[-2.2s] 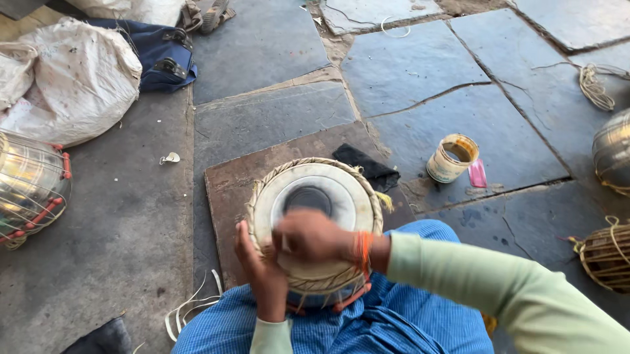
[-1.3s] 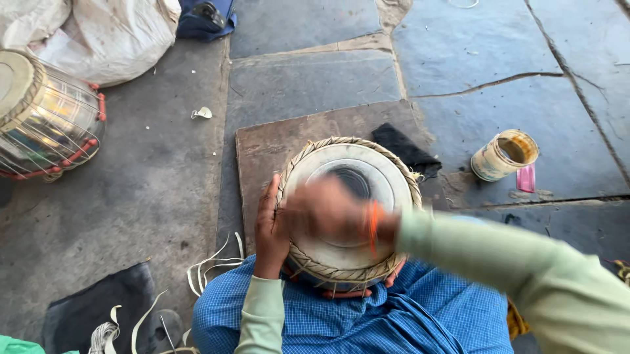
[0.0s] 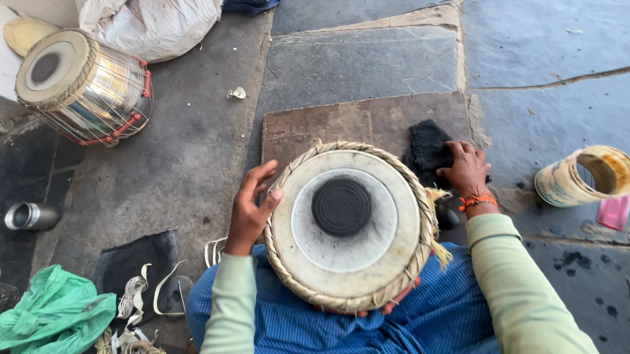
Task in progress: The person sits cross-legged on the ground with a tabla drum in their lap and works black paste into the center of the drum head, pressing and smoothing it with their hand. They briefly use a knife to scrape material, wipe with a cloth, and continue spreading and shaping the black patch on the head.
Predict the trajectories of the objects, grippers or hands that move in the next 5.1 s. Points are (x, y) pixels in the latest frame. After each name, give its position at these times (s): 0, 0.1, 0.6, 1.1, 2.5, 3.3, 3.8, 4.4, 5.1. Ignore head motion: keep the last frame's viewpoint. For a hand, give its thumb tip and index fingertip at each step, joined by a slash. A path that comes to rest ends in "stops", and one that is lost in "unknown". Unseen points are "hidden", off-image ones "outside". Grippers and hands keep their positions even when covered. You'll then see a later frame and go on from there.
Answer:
tabla drum with braided rim and black patch: (348, 224) (348, 226) (341, 224) (331, 224) (334, 226) (334, 221) (330, 220) (322, 221) (329, 220)
left hand: (282, 190)/(273, 163) (290, 187)/(293, 157) (281, 187)/(297, 160) (273, 180)/(288, 158) (278, 179)/(292, 156) (277, 181)/(288, 158) (268, 192)/(270, 170) (254, 214)/(251, 192) (351, 297)/(322, 234)
right hand: (432, 177)/(438, 145) (436, 165)/(439, 141) (464, 146)/(476, 140) (441, 181)/(435, 152) (409, 185)/(425, 162) (406, 176)/(421, 158) (411, 176)/(421, 174) (449, 148)/(440, 149) (431, 158)/(451, 141)

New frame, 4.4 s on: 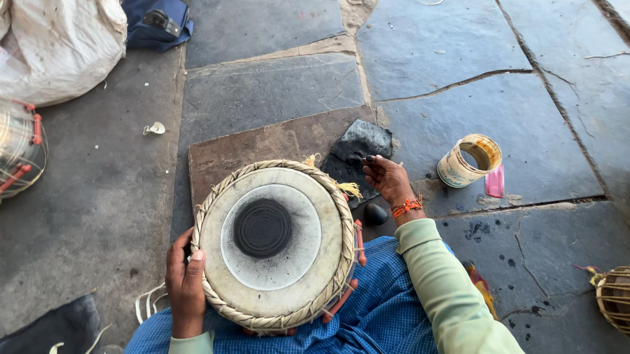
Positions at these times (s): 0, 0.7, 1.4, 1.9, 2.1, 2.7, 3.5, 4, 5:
tabla drum with braided rim and black patch: (274, 244) (277, 239) (279, 240) (280, 241) (293, 238) (294, 240) (284, 239) (277, 245) (291, 237)
left hand: (200, 252)/(193, 231) (312, 310)/(272, 254) (318, 312)/(277, 251) (248, 193)/(231, 153) (255, 185)/(261, 162) (254, 184)/(258, 168) (242, 197)/(242, 172) (239, 203)/(238, 179) (256, 191)/(249, 165)
right hand: (377, 154)/(370, 157) (364, 166)/(377, 148) (371, 172)/(382, 150) (404, 181)/(392, 167) (344, 238)/(339, 201) (286, 283)/(276, 234) (370, 194)/(376, 167) (352, 192)/(366, 167) (292, 274)/(284, 229)

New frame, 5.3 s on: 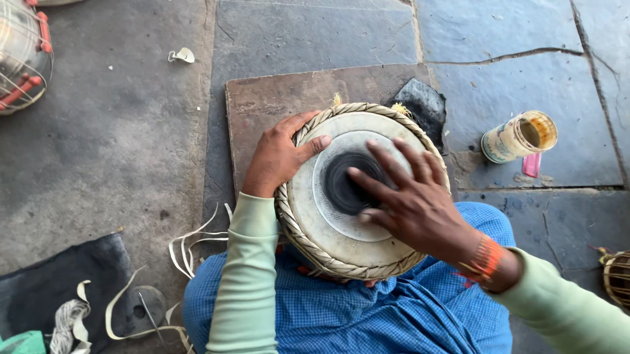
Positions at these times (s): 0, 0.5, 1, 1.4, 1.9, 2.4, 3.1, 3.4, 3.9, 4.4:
left hand: (331, 140)/(317, 113) (326, 139)/(312, 112) (309, 141)/(281, 125) (335, 148)/(317, 106) (337, 147)/(318, 104) (336, 149)/(317, 108) stops
right hand: (359, 227)/(349, 182) (356, 234)/(348, 185) (385, 209)/(385, 164) (378, 237)/(365, 188) (369, 243)/(360, 195) (365, 235)/(359, 190) (366, 245)/(356, 197) (366, 245)/(358, 199) (362, 249)/(354, 202) (371, 246)/(369, 205)

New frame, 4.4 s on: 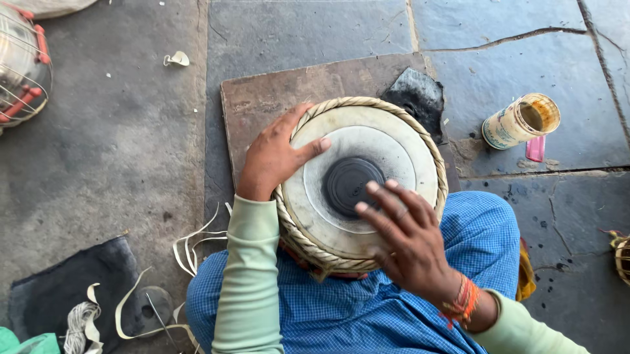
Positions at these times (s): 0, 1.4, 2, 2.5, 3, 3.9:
tabla drum with braided rim and black patch: (358, 185) (355, 186) (346, 188) (322, 179) (340, 189) (353, 185)
left hand: (330, 142)/(307, 102) (332, 148)/(311, 100) (324, 148)/(306, 102) (298, 150)/(279, 104) (313, 152)/(291, 106) (325, 148)/(307, 101)
right hand: (369, 238)/(365, 196) (374, 235)/(366, 186) (384, 250)/(380, 204) outside outside (383, 236)/(368, 186)

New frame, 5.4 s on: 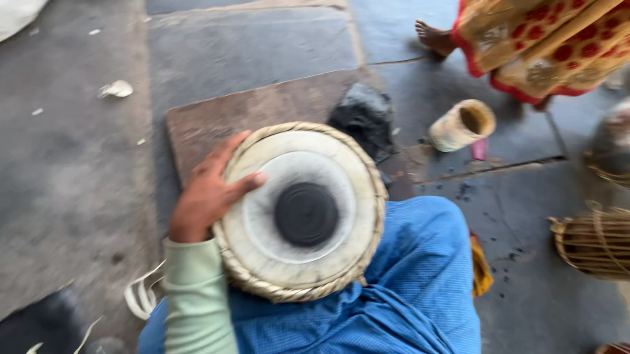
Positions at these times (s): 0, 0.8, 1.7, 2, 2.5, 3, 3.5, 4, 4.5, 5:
right hand: (551, 78)/(608, 8) (331, 252)/(315, 204) (321, 269)/(300, 220) (320, 255)/(306, 203) (318, 254)/(306, 204) (313, 261)/(299, 213) (317, 274)/(305, 232) (341, 221)/(336, 179) (334, 240)/(327, 191) (325, 247)/(310, 199)

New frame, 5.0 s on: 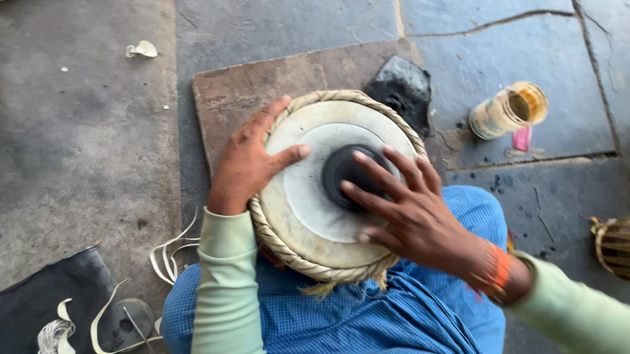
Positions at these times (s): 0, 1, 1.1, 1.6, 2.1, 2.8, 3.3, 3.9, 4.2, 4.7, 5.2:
left hand: (311, 151)/(287, 97) (309, 153)/(284, 99) (311, 153)/(285, 98) (312, 152)/(286, 97) (312, 151)/(286, 96) (311, 150)/(286, 97) (289, 132)/(259, 99) (305, 149)/(282, 102) stops
right hand: (361, 231)/(348, 179) (357, 221)/(348, 174) (363, 221)/(353, 173) (363, 220)/(355, 171) (363, 219)/(354, 171) (364, 219)/(363, 174) (382, 200)/(383, 152) (362, 214)/(361, 160) (352, 213)/(352, 157) (344, 221)/(329, 170) (346, 218)/(334, 167)

